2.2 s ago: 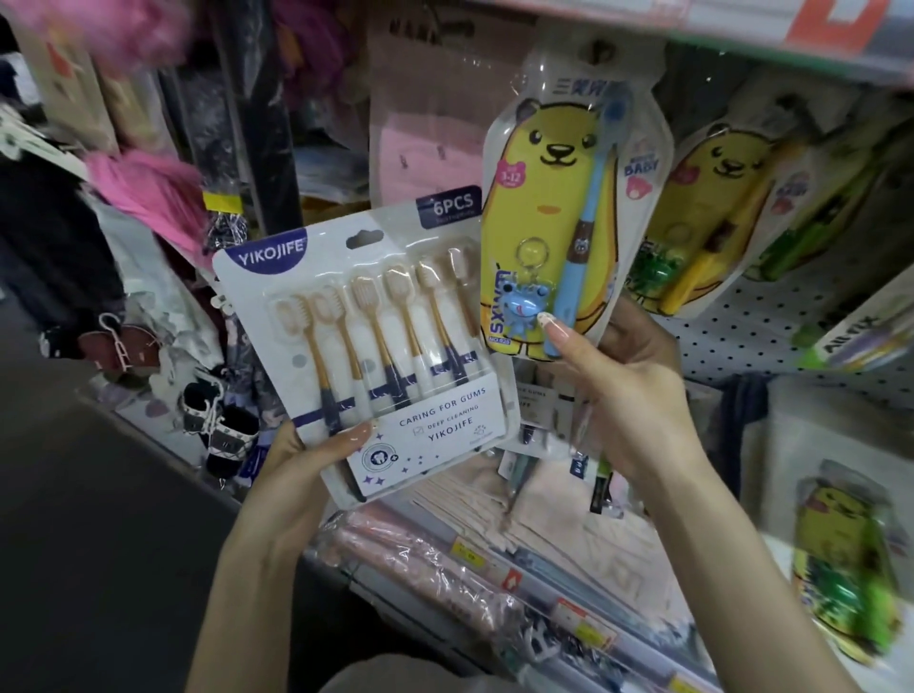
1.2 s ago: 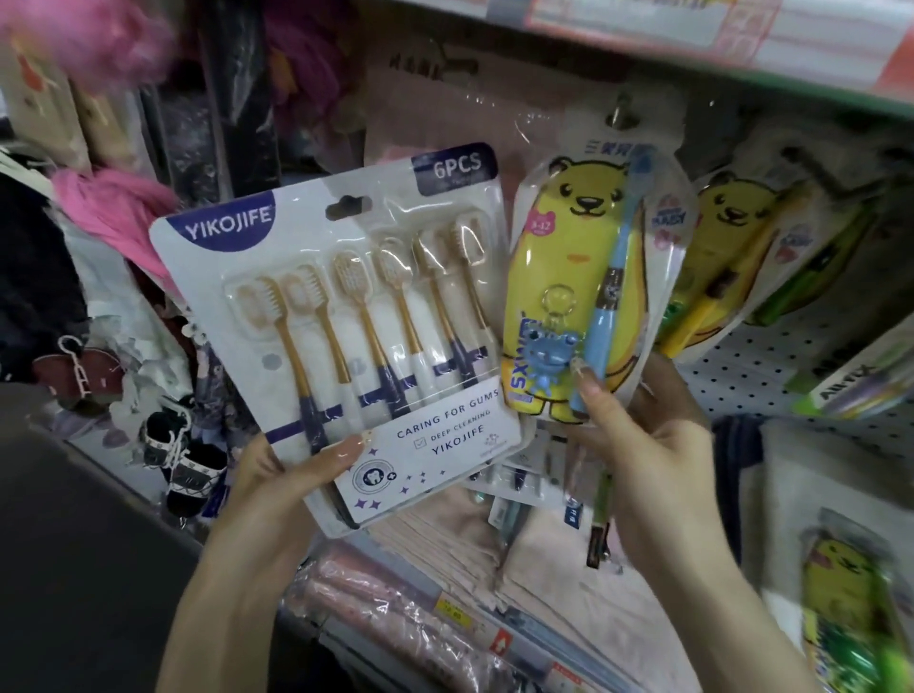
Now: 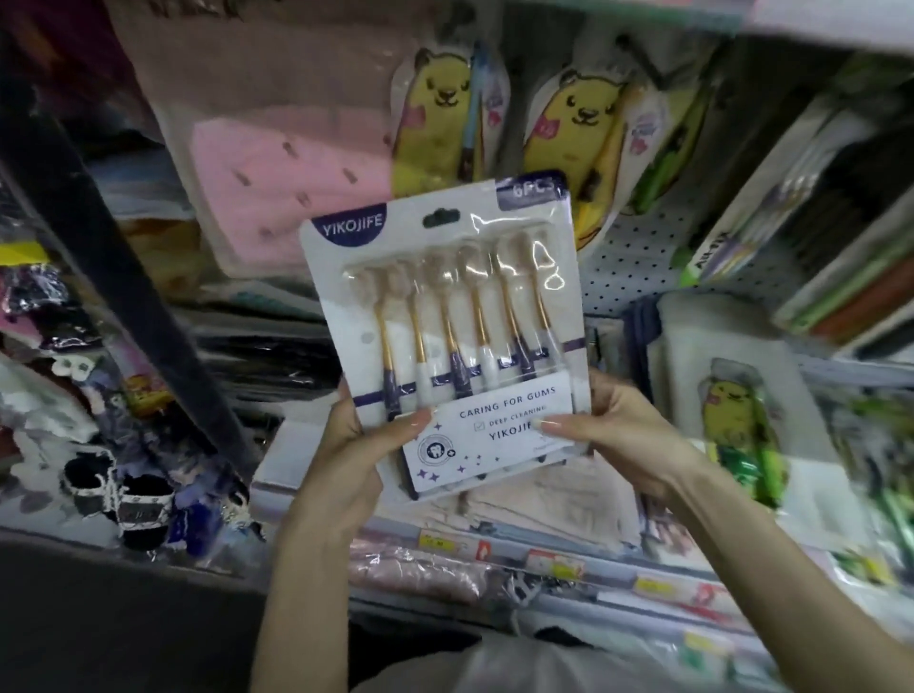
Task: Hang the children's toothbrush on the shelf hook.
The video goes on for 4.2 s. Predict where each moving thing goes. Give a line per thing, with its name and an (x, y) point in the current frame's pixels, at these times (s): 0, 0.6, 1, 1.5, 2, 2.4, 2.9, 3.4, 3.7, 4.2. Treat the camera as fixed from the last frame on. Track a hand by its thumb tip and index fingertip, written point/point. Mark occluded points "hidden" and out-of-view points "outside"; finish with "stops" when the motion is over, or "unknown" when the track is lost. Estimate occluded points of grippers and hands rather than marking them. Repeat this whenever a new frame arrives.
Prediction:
white YIKOJIFE six-toothbrush pack: (454, 332) outside outside outside outside outside outside stops
green children's toothbrush in yellow bear pack: (743, 429) (743, 429) (743, 429) (743, 429) (743, 429) (743, 429) (743, 429) (853, 464) (802, 429) (786, 327)
left hand: (453, 447)/(423, 379) (759, 465)/(707, 420) outside outside outside (864, 382)/(851, 383) (715, 423)/(733, 437) (794, 464)/(770, 448) (739, 447)/(703, 414) (683, 385)/(664, 359)
right hand: (542, 442)/(527, 402) (834, 466)/(830, 428) outside outside outside outside (835, 451)/(816, 442) (795, 464)/(781, 433) (753, 460)/(737, 401) (691, 429)/(731, 324)

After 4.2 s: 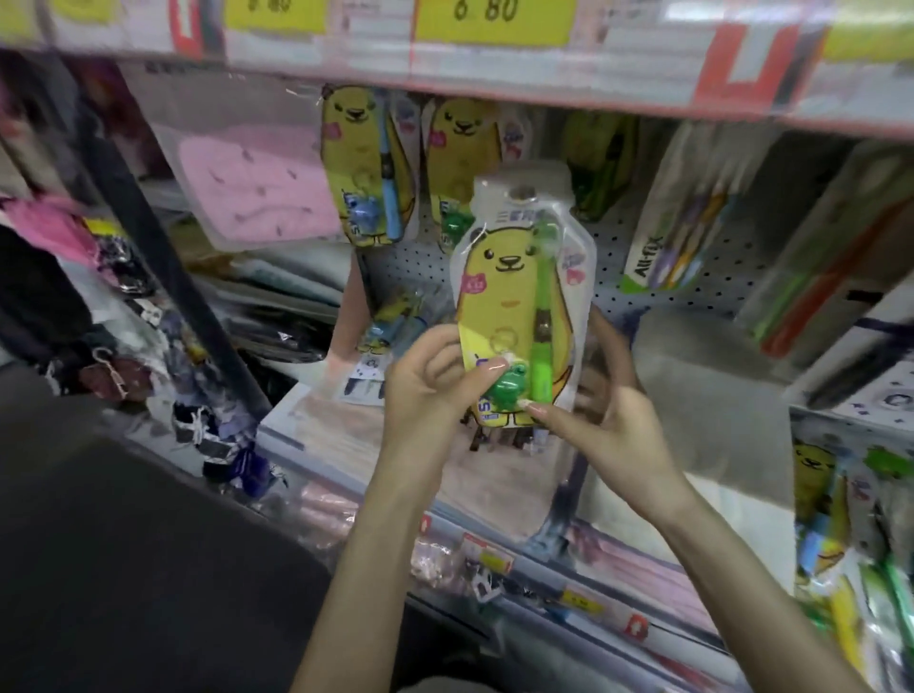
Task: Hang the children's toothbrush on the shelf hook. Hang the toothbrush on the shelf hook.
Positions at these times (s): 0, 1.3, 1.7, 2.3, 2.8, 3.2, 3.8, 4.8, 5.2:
green children's toothbrush in yellow bear pack: (521, 300) (558, 226) (580, 189) (567, 206) stops
blue and black toothbrush on white card: hidden (529, 387) (529, 387) (529, 387) (529, 387) (529, 387) (539, 405) (584, 437) (663, 485)
teal toothbrush in clear case: hidden hidden hidden hidden hidden hidden hidden (594, 480) (693, 536)
left hand: (504, 361)/(495, 338) (507, 275)/(515, 271) (526, 225)/(528, 226) (469, 374)/(472, 376) (490, 383)/(496, 378) (488, 377)/(496, 372) (491, 380)/(500, 378) (607, 441)/(617, 438) (666, 487)/(679, 481)
right hand: (524, 408)/(569, 313) (552, 341)/(582, 306) (561, 278)/(572, 266) (548, 412)/(559, 402) (535, 400)/(551, 400) (519, 402)/(534, 408) (531, 427)/(539, 426) (569, 480)/(580, 480) (668, 557)/(681, 538)

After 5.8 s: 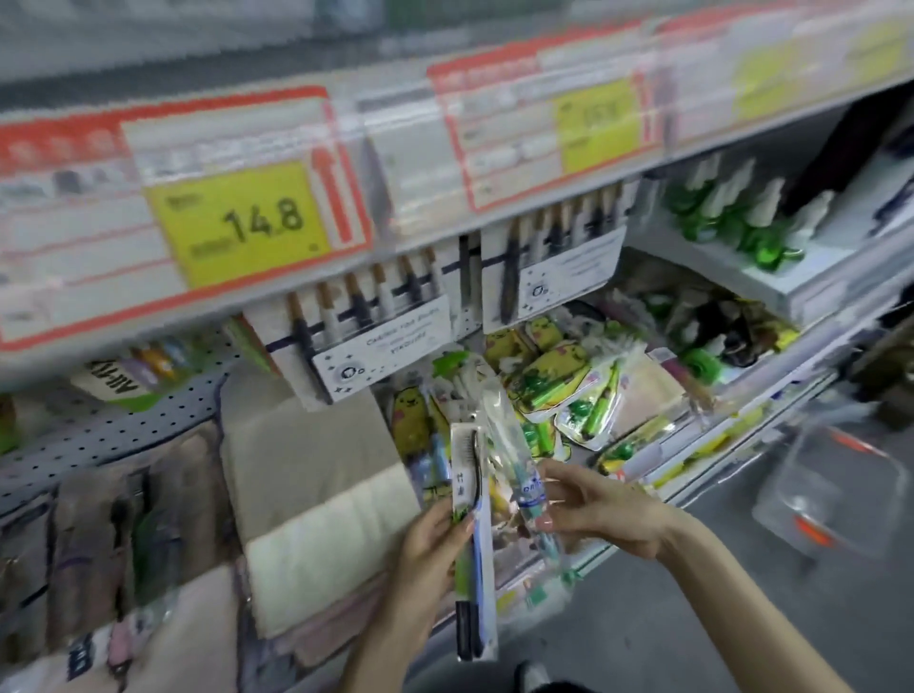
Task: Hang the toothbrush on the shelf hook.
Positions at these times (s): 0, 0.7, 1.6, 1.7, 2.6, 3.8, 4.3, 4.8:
blue and black toothbrush on white card: (473, 540) (662, 378) (682, 223) (691, 217) (705, 178) (670, 178) stops
teal toothbrush in clear case: (520, 472) (734, 340) (773, 218) (771, 208) (851, 145) (784, 160) (703, 158) (703, 158)
left hand: (477, 515)/(465, 493) (665, 425)/(662, 389) (710, 277)/(704, 251) (718, 273)/(718, 256) (715, 251)/(729, 230) (662, 270)/(643, 284) (628, 299)/(612, 312) (570, 379)/(564, 384)
right hand: (538, 529)/(528, 475) (728, 403)/(706, 358) (762, 283)/(747, 263) (762, 277)/(734, 252) (816, 234)/(793, 222) (764, 229)/(755, 218) (687, 222)/(660, 235) (646, 338)/(651, 347)

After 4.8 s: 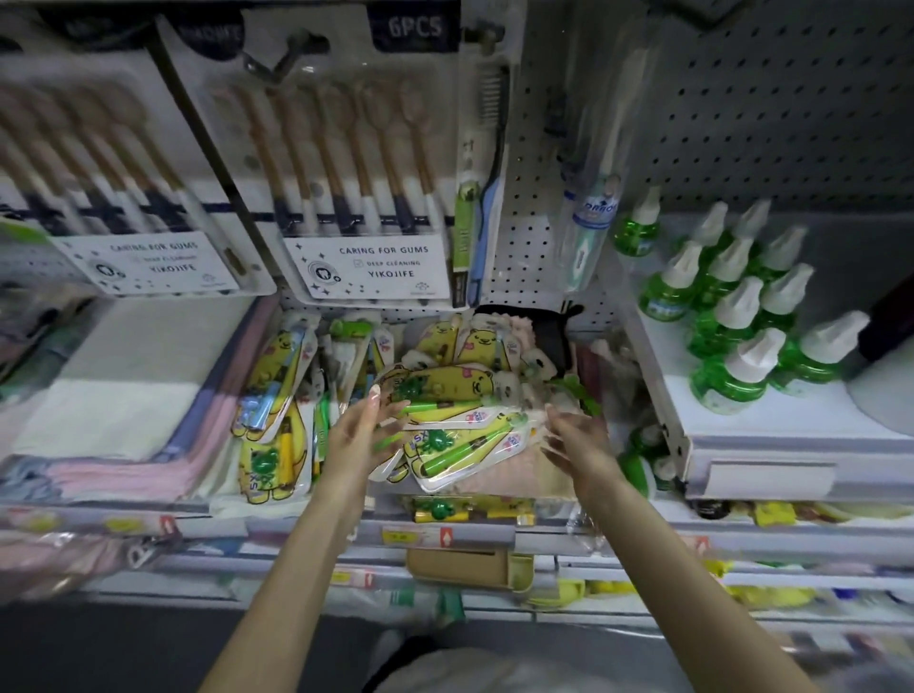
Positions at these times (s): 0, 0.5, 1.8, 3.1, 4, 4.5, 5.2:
green children's toothbrush in yellow bear pack: (450, 390) (441, 388) (415, 404) (332, 536) outside outside outside
green children's toothbrush in yellow bear pack: (468, 447) (462, 443) (455, 456) (388, 532) outside outside outside
left hand: (379, 395)/(395, 399) (393, 382)/(407, 390) (395, 382)/(394, 373) (342, 573)/(348, 548) outside outside outside
right hand: (547, 404)/(548, 418) (521, 407)/(526, 422) (481, 365)/(473, 369) (405, 544)/(384, 490) (76, 632)/(76, 547) outside outside

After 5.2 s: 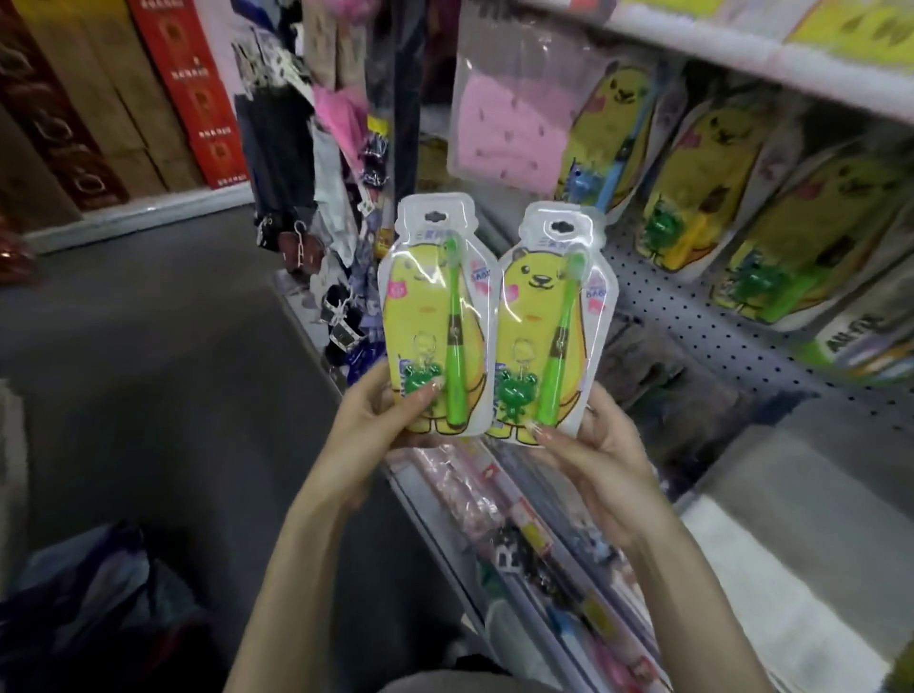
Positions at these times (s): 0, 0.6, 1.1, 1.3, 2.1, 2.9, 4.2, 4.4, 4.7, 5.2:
green children's toothbrush in yellow bear pack: (436, 317) (508, 174) (537, 191) (537, 181) (569, 221) (599, 227) (772, 248) (772, 248) (773, 251) (793, 229)
green children's toothbrush in yellow bear pack: (553, 326) (613, 236) (736, 245) (764, 264) (852, 244) (782, 164) (782, 164) hidden hidden hidden
left hand: (437, 391)/(438, 359) (497, 267)/(507, 247) (505, 266)/(538, 277) (510, 256)/(547, 266) (538, 299)/(559, 291) (558, 306)/(585, 309) (682, 336)/(677, 325) (697, 313)/(703, 312) (692, 303)/(699, 304) (562, 304)/(566, 306)
right hand: (537, 436)/(540, 376) (564, 328)/(597, 315) (636, 355)/(675, 328) (661, 364)/(702, 335) (760, 310)/(800, 349) (592, 312)/(626, 301) (749, 324)/(765, 326) (762, 309)/(771, 310) (763, 297)/(769, 318) (656, 416)/(671, 425)

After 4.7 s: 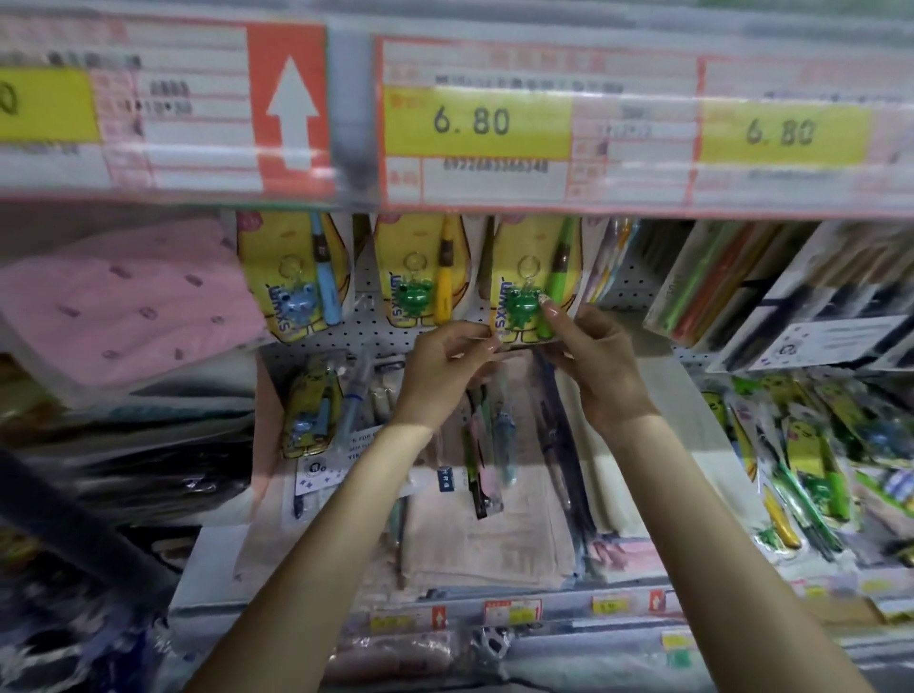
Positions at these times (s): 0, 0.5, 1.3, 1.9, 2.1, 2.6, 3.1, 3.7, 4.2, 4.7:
green children's toothbrush in yellow bear pack: (536, 274) (539, 248) stops
light blue toothbrush in clear case: (504, 432) (504, 432) (498, 428) (481, 451) (434, 479) (385, 500) (373, 504) (381, 510) (445, 521) (612, 510)
pink and black toothbrush on white card: (481, 457) (481, 457) (481, 457) (481, 457) (481, 457) (481, 457) (466, 450) (480, 489) (524, 500) (713, 497)
left hand: (493, 343)/(497, 339) (372, 421)/(377, 420) (367, 483)/(376, 479) (419, 443)/(430, 440) (418, 441)/(421, 452) (389, 476)/(395, 465) (377, 479)/(385, 462) (387, 489)/(394, 471) (454, 509)/(458, 477) (633, 531)/(635, 501)
right hand: (541, 306)/(541, 312) (522, 436)/(528, 428) (484, 444)/(486, 437) (483, 489)/(466, 479) (434, 527)/(423, 507) (505, 498)/(515, 489) (461, 473)/(496, 482) (493, 528)/(488, 521) (517, 600)/(516, 530) (671, 570)/(677, 534)

